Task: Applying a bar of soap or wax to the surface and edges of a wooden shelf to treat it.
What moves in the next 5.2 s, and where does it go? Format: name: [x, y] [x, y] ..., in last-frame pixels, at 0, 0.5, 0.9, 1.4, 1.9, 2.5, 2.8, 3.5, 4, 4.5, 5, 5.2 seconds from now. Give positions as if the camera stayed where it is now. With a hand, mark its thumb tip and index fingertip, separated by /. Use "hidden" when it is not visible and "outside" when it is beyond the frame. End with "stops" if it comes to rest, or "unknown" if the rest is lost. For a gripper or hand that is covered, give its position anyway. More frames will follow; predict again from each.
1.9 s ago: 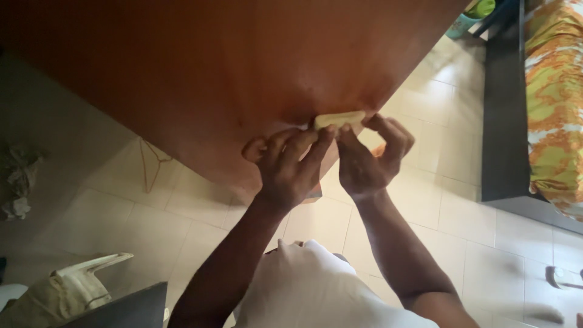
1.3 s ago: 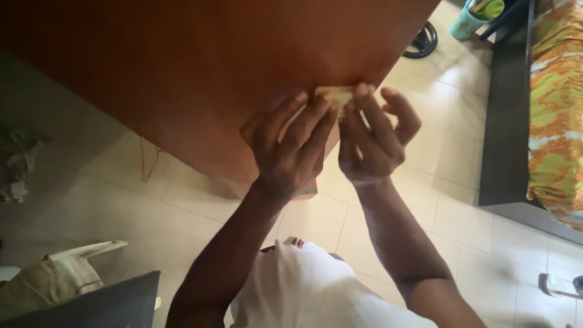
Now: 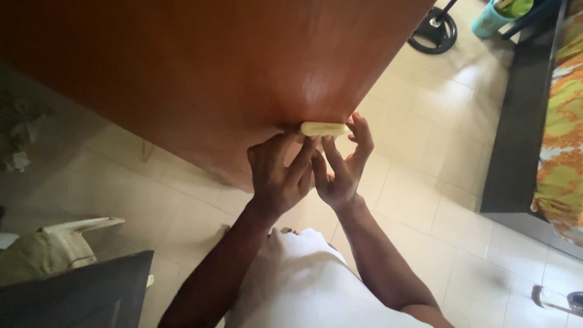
pale yellow soap bar: [323, 129] [322, 129] [318, 131] [321, 127] [316, 128] [313, 132] [309, 127] [299, 128] [295, 126] [319, 124] [327, 130] [330, 111]
left hand: [311, 154]/[314, 133] [306, 149]/[306, 134] [306, 140]/[295, 132] [309, 136]/[297, 136] [302, 139]/[291, 136] [298, 141]/[291, 142] [294, 137]/[290, 139] [284, 138]/[279, 137] [280, 134]/[275, 136] [303, 133]/[293, 140] [308, 136]/[299, 144] [310, 120]/[297, 130]
right hand: [316, 150]/[323, 133] [325, 135]/[341, 135] [326, 137]/[342, 135] [328, 131]/[339, 135] [326, 133]/[330, 137] [321, 136]/[327, 142] [322, 133]/[325, 136] [312, 133]/[312, 134] [305, 131]/[308, 134] [328, 132]/[329, 139] [335, 137]/[334, 144] [337, 120]/[334, 130]

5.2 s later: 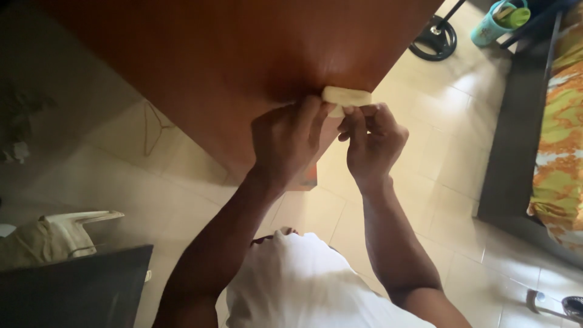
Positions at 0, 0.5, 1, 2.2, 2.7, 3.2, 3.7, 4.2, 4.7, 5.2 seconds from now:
pale yellow soap bar: [346, 97] [305, 97] [286, 106] [257, 107] [234, 106] [217, 102] [210, 98] [201, 94] [186, 95] [175, 96]
left hand: [327, 105]/[314, 114] [287, 108]/[279, 115] [271, 114]/[262, 118] [241, 115]/[234, 116] [218, 114]/[212, 101] [210, 123]/[203, 113] [189, 113]/[191, 103] [184, 110]/[182, 103] [169, 109]/[165, 101] [160, 105]/[139, 100]
right hand: [352, 106]/[349, 116] [316, 109]/[314, 113] [294, 115]/[295, 120] [265, 112]/[281, 113] [247, 122]/[245, 102] [232, 113]/[234, 97] [214, 108]/[215, 110] [202, 111]/[207, 107] [198, 110]/[200, 111] [195, 120]/[197, 110]

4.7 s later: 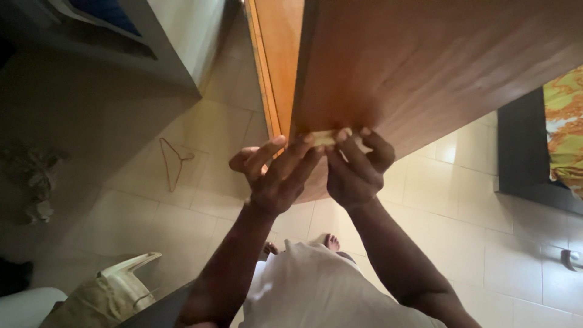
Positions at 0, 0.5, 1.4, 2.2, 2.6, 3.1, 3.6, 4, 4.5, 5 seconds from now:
pale yellow soap bar: [323, 138] [312, 140] [300, 145] [304, 144] [306, 146] [308, 150] [307, 154] [315, 153] [325, 150] [338, 148]
left hand: [316, 154]/[320, 148] [305, 151]/[303, 153] [291, 155]/[291, 150] [293, 154]/[290, 152] [293, 154]/[291, 150] [302, 161]/[295, 157] [299, 163]/[293, 165] [300, 167]/[305, 160] [305, 166]/[314, 158] [324, 168]/[331, 156]
right hand: [326, 149]/[328, 149] [323, 158]/[318, 148] [312, 157]/[308, 154] [311, 155]/[313, 153] [316, 159]/[317, 154] [320, 161]/[318, 155] [319, 164]/[320, 160] [325, 163]/[325, 159] [328, 159]/[331, 157] [341, 158]/[345, 156]

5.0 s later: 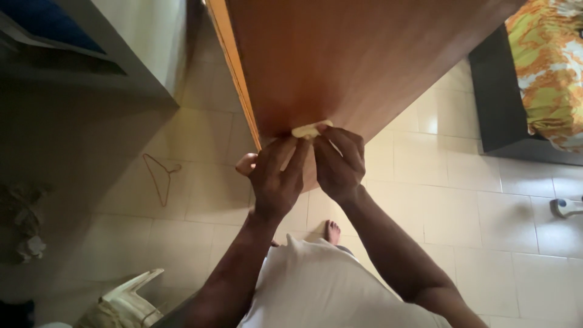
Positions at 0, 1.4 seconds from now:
pale yellow soap bar: [311, 129] [346, 104]
left hand: [301, 152]/[304, 139] [331, 125]/[342, 113]
right hand: [315, 139]/[318, 135] [355, 114]/[358, 108]

